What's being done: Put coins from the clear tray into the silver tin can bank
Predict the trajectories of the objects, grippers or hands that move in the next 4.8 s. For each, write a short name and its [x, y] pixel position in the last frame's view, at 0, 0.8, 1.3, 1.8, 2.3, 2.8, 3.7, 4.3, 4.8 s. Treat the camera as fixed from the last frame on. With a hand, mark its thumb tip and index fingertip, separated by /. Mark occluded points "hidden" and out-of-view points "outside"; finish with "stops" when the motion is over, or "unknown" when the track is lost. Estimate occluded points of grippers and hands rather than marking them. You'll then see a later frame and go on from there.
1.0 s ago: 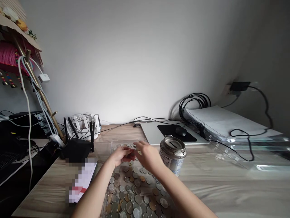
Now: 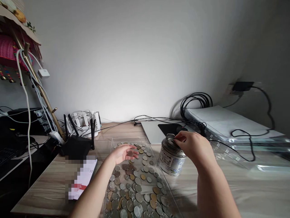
handful of coins: hidden hidden hidden hidden hidden hidden [117, 195] [133, 158] [130, 156]
left hand: [132, 145]/[136, 148] [128, 138]/[136, 143] [130, 154]/[130, 150] [132, 173]/[131, 170] [135, 204]/[134, 194] [129, 217]/[132, 212] [128, 191]/[130, 182] [134, 147]/[137, 155] [133, 152]/[136, 150]
right hand: [177, 141]/[176, 140] [147, 140]/[144, 141] [173, 140]/[172, 141] [136, 169]/[136, 164] [139, 201]/[140, 189] [144, 217]/[137, 203] [138, 211]/[138, 206] [134, 151]/[131, 150] [176, 139]/[174, 138]

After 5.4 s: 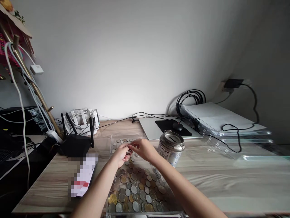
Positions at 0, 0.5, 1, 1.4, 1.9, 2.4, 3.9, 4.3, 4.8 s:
silver coin: hidden [167, 130] [171, 137] hidden hidden hidden hidden hidden hidden
left hand: [133, 145]/[132, 147] [130, 148]/[132, 144] [132, 145]/[132, 147] [134, 145]/[135, 142] [126, 147]/[129, 142] [132, 148]/[132, 144] [133, 146]/[133, 147] [130, 153]/[133, 147] [135, 149]/[135, 150]
right hand: [131, 145]/[131, 147] [170, 129]/[169, 128] [172, 133]/[173, 135] [131, 147]/[134, 153] [172, 133]/[171, 134] [139, 142]/[138, 143] [132, 148]/[133, 153] [173, 132]/[172, 137] [146, 143]/[145, 144]

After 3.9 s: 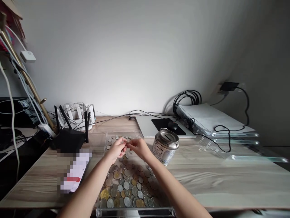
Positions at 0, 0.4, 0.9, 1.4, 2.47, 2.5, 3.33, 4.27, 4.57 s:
left hand: [128, 142]/[128, 143] [125, 148]/[127, 142] [130, 145]/[129, 145] [125, 146]/[128, 140] [126, 144]/[127, 138] [126, 143]/[126, 138] [115, 131]/[128, 133] [126, 148]/[124, 143] [126, 166]/[124, 160]
right hand: [127, 144]/[128, 149] [168, 129]/[167, 134] [141, 139]/[140, 140] [154, 131]/[151, 129] [132, 144]/[131, 144] [134, 142]/[133, 143] [126, 149]/[122, 147] [148, 133]/[145, 132] [125, 166]/[124, 161]

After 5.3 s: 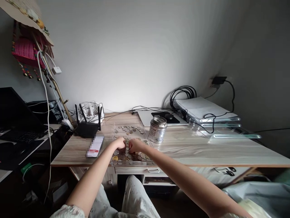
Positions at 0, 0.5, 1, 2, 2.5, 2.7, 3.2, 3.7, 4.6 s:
handful of coins: hidden hidden hidden [128, 149] [125, 145] [123, 145] [123, 146] [124, 145] [126, 130]
left hand: [125, 149]/[126, 147] [127, 161]/[128, 155] [125, 163]/[127, 161] [131, 142]/[132, 142] [125, 139]/[126, 138] [124, 140]/[124, 138] [124, 141]/[124, 139] [125, 139]/[126, 138] [130, 128]/[133, 125]
right hand: [131, 153]/[129, 148] [132, 162]/[129, 158] [137, 161]/[133, 161] [132, 139]/[132, 139] [149, 160]/[149, 162] [148, 160]/[146, 158] [156, 160]/[153, 160] [147, 156]/[147, 156] [159, 117]/[159, 118]

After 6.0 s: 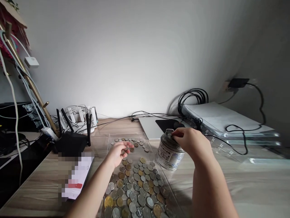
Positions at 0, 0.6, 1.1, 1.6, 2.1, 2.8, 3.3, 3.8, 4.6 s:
silver coin: hidden hidden hidden [127, 147] [180, 135] [170, 133] hidden hidden hidden
left hand: [127, 148]/[131, 144] [129, 142]/[133, 142] [122, 139]/[128, 140] [123, 139]/[131, 142] [127, 143]/[132, 145] [123, 141]/[127, 141] [117, 135]/[127, 137] [118, 138]/[127, 138] [116, 132]/[130, 132]
right hand: [176, 137]/[174, 137] [130, 145]/[129, 148] [177, 136]/[174, 134] [130, 154]/[126, 157] [179, 135]/[182, 138] [170, 133]/[171, 134] [139, 140]/[137, 139] [158, 128]/[154, 126] [129, 151]/[126, 151]

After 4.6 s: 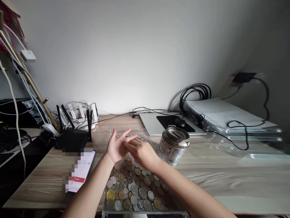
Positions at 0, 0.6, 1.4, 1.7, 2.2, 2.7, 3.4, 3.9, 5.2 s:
handful of coins: hidden hidden hidden hidden hidden hidden [127, 203] [129, 158] [126, 146]
left hand: [117, 128]/[131, 129] [125, 138]/[127, 137] [130, 176]/[129, 164] [126, 180]/[127, 173] [131, 197]/[130, 190] [132, 213]/[134, 206] [133, 207]/[138, 203] [129, 147]/[133, 155] [133, 137]/[131, 139]
right hand: [131, 147]/[127, 147] [173, 129]/[171, 130] [134, 171]/[134, 162] [142, 191]/[140, 178] [146, 206]/[141, 193] [145, 209]/[138, 202] [141, 191]/[140, 189] [137, 143]/[136, 145] [157, 125]/[156, 125]

